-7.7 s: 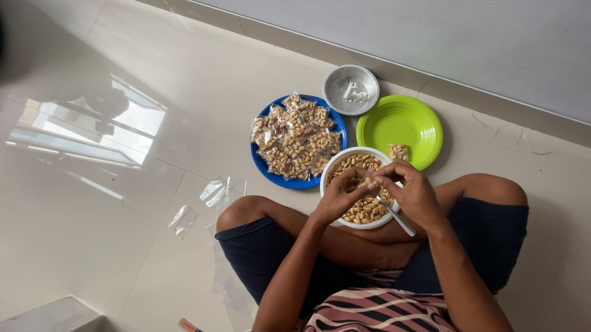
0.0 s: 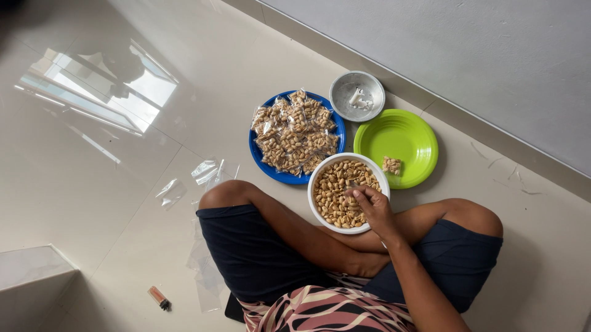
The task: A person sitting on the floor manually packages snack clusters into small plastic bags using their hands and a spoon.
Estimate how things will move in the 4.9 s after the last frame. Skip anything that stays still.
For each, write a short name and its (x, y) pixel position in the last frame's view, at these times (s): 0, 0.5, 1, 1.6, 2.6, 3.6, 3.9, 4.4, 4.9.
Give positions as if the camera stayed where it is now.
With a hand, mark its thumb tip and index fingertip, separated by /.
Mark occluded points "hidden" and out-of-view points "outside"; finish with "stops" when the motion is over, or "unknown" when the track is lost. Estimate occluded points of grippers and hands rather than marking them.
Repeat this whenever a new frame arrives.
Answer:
right hand: (356, 192)/(348, 194) (371, 183)/(360, 179) (368, 184)/(365, 182) (367, 180)/(369, 188) (363, 189)/(355, 189) (353, 198)/(354, 169) (358, 195)/(348, 183) (357, 197)/(348, 185) (361, 196)/(357, 195)

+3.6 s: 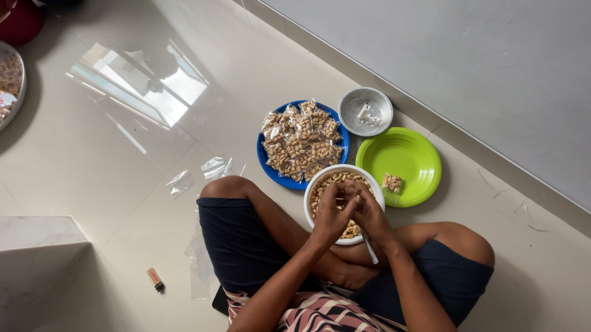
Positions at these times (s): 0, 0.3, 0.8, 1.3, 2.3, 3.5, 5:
left hand: (357, 198)/(350, 192) (351, 199)/(342, 189) (344, 202)/(339, 203) (347, 205)/(343, 203) (347, 209)/(346, 203) (343, 207)/(343, 204) (356, 213)/(348, 197)
right hand: (345, 208)/(350, 179) (350, 205)/(342, 192) (349, 207)/(343, 194) (354, 207)/(350, 205) (356, 208)/(364, 183) (345, 215)/(341, 201) (349, 208)/(346, 185)

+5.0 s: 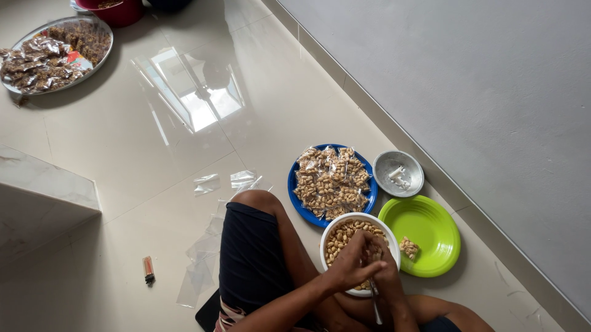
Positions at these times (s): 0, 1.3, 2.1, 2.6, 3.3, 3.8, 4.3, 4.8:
small clear plastic bag of nuts: (372, 254) (369, 252) (366, 254) (365, 250) (358, 252) (360, 253) (366, 251) (366, 254)
left hand: (380, 261)/(376, 243) (368, 252)/(366, 247) (366, 251)/(364, 249) stops
right hand: (368, 257)/(370, 234) (374, 253)/(373, 249) (371, 256)/(371, 254) (369, 256)/(375, 245) (355, 261)/(355, 241) (355, 263)/(359, 240) (369, 253)/(370, 250) (369, 253)/(369, 255)

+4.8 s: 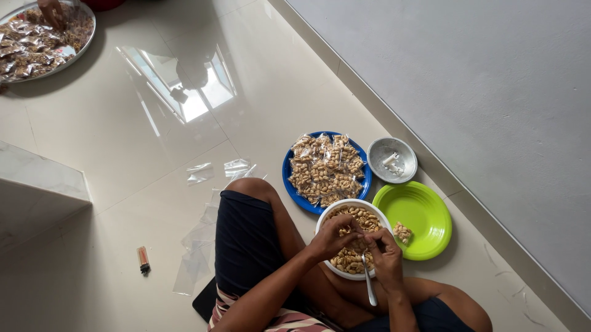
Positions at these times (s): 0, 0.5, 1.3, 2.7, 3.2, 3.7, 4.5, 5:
small clear plastic bag of nuts: (362, 242) (370, 238) (416, 225) (424, 239) stops
small clear plastic bag: hidden hidden hidden hidden (212, 228) (210, 173) (370, 214) (367, 218)
left hand: (360, 238)/(357, 235) (355, 224)/(357, 216) (234, 176)/(243, 172) (233, 231)/(228, 212) (219, 223)/(217, 218) (209, 172)/(203, 163) (355, 214)/(358, 212) (356, 218)/(358, 213)
right hand: (365, 240)/(365, 242) (378, 236)/(378, 238) (419, 226)/(421, 228) (421, 268)/(423, 258) (418, 262)/(423, 251) (431, 264)/(437, 252) (382, 221)/(387, 209) (373, 224)/(381, 221)

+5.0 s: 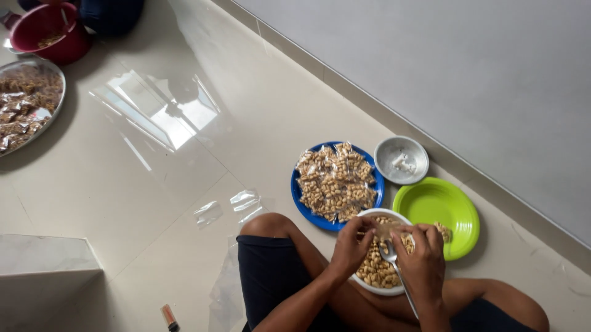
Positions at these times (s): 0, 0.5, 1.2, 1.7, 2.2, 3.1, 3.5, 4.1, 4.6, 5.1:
metal spoon: (398, 272) (398, 272) (398, 272) (417, 268) (431, 257) (441, 260) (473, 261) (438, 253) (456, 260) (478, 260)
small clear plastic bag: (387, 230) (392, 231) (395, 235) (376, 229) (377, 229) (383, 233) (393, 235) (400, 238) (402, 237) (386, 223)
left hand: (375, 231)/(375, 226) (389, 241)/(385, 230) (399, 246)/(396, 233) (388, 230)/(382, 220) (393, 232)/(384, 221) (398, 237)/(390, 225) (402, 244)/(397, 231) (405, 254)/(409, 227) (405, 254)/(411, 230) (392, 236)/(387, 212)
right hand: (395, 235)/(403, 230) (400, 242)/(398, 232) (415, 258)/(416, 238) (431, 286)/(430, 272) (451, 257)/(445, 255) (472, 266)/(463, 261) (512, 270)/(504, 263) (450, 267)/(452, 257) (470, 272)/(471, 264) (509, 273)/(500, 268)

